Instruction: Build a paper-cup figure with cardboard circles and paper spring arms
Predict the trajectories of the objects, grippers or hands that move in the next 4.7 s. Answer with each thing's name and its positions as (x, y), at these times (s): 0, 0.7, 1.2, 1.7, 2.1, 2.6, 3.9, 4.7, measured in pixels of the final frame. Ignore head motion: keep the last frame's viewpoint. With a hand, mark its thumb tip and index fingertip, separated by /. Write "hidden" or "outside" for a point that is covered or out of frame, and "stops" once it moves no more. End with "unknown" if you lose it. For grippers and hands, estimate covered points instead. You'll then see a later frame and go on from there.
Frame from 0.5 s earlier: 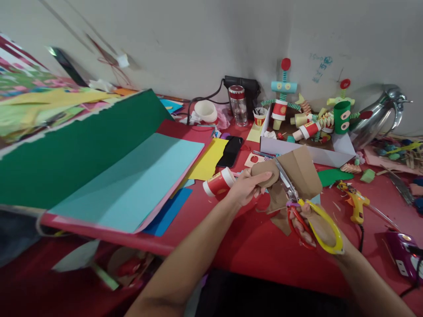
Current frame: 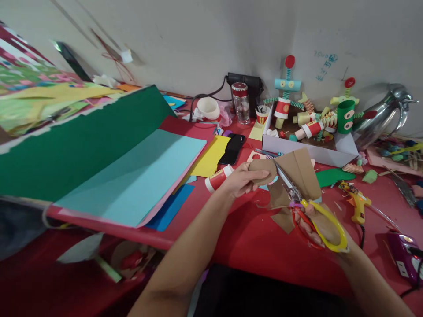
yellow and red scissors: (308, 197) (317, 192) (305, 200) stops
brown cardboard sheet: (298, 176) (290, 185) stops
brown cardboard circle: (263, 171) (278, 181) (271, 174) stops
left hand: (271, 174)/(267, 174) (283, 182)/(279, 179) (277, 172)/(274, 169) (278, 174)/(275, 174) (278, 172)/(275, 172) (279, 174)/(276, 172) (275, 173)/(273, 168) (280, 173)/(276, 169)

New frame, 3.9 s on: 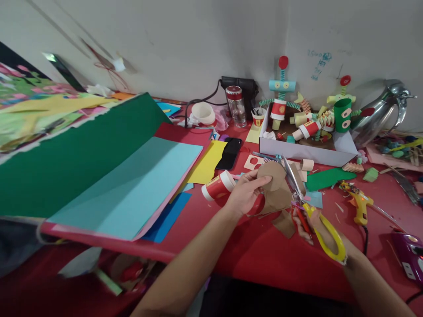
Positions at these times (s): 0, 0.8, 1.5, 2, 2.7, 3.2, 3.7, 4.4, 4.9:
yellow and red scissors: (305, 206) (305, 207) (308, 202) (321, 191) (323, 194) (309, 204) (306, 204) (310, 202) (312, 204)
brown cardboard sheet: (284, 191) (284, 191) (284, 191) (286, 188) (294, 215) (238, 146) (256, 160) (262, 169) (261, 171)
brown cardboard circle: (270, 176) (272, 176) (266, 176) (250, 180) stops
left hand: (273, 177)/(271, 173) (278, 178)/(274, 173) (268, 176)/(266, 167) (273, 187)/(269, 185) (293, 205)/(283, 206) (247, 154)/(245, 161) (268, 172)/(270, 182) (282, 167)/(282, 170) (284, 175)/(283, 170)
right hand: (310, 211)/(295, 222) (306, 211)/(292, 218) (312, 201)/(302, 218) (327, 185)/(312, 212) (331, 185)/(311, 207) (312, 212)/(297, 211) (310, 210)/(296, 219) (314, 205)/(298, 215) (322, 206)/(301, 214)

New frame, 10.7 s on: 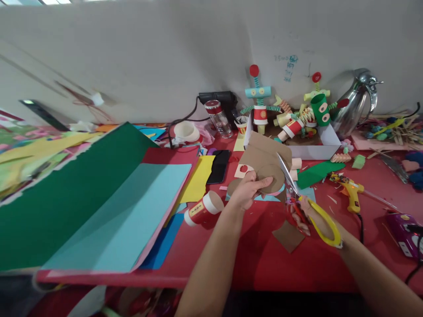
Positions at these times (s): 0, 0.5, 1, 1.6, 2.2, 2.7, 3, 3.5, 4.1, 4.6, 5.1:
brown cardboard sheet: (266, 157) (265, 159) (266, 159) (263, 160) (287, 152) (288, 154) (286, 155) (286, 155) (285, 157) (286, 151) (286, 153)
brown cardboard circle: (270, 178) (268, 180) (268, 182) (263, 185) (273, 174) (270, 174) (266, 174) (267, 175) (264, 175) (269, 174) (266, 176)
left hand: (277, 179)/(268, 179) (274, 182)/(268, 180) (272, 186)/(268, 181) (268, 190)/(264, 184) (285, 171)/(278, 182) (281, 174)/(274, 180) (275, 175)/(268, 179) (277, 176)/(269, 176) (273, 177)/(263, 177) (279, 174)/(271, 181) (274, 176)/(266, 176)
right hand: (299, 196)/(294, 214) (298, 198)/(295, 217) (298, 204)/(294, 220) (297, 202)/(296, 224) (302, 192)/(292, 216) (306, 192)/(296, 218) (301, 194)/(294, 221) (303, 193)/(293, 221) (302, 196)/(295, 224) (308, 193)/(293, 218) (303, 199)/(295, 221)

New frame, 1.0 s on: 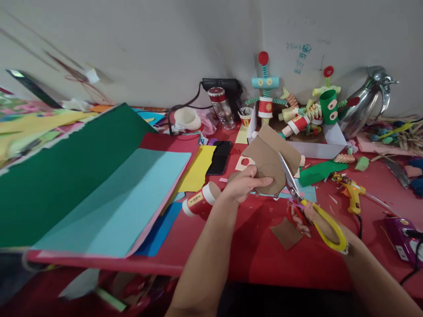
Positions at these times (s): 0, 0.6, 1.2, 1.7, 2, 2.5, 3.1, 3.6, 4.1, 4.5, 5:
brown cardboard sheet: (272, 153) (270, 154) (296, 148) (296, 149) (294, 151) (294, 150) (293, 152) (295, 146) (295, 149) (292, 153) (294, 157)
brown cardboard circle: (271, 178) (266, 180) (277, 170) (274, 169) (270, 169) (270, 170) (267, 170) (273, 169) (269, 171) (264, 171) (265, 165)
left hand: (275, 182)/(271, 176) (271, 186)/(267, 180) (290, 168)/(282, 178) (286, 170)/(278, 176) (279, 171)/(272, 175) (281, 172)/(272, 171) (277, 172)/(266, 172) (284, 170)/(275, 176) (278, 172)/(269, 171) (273, 174)/(260, 165) (275, 165)/(269, 164)
right hand: (301, 202)/(294, 218) (301, 200)/(296, 222) (306, 190)/(293, 213) (310, 191)/(297, 216) (305, 192)/(295, 218) (306, 191)/(292, 219) (305, 195)/(295, 222) (312, 191)/(294, 215) (306, 197)/(295, 218) (301, 197)/(297, 221) (301, 198)/(295, 218)

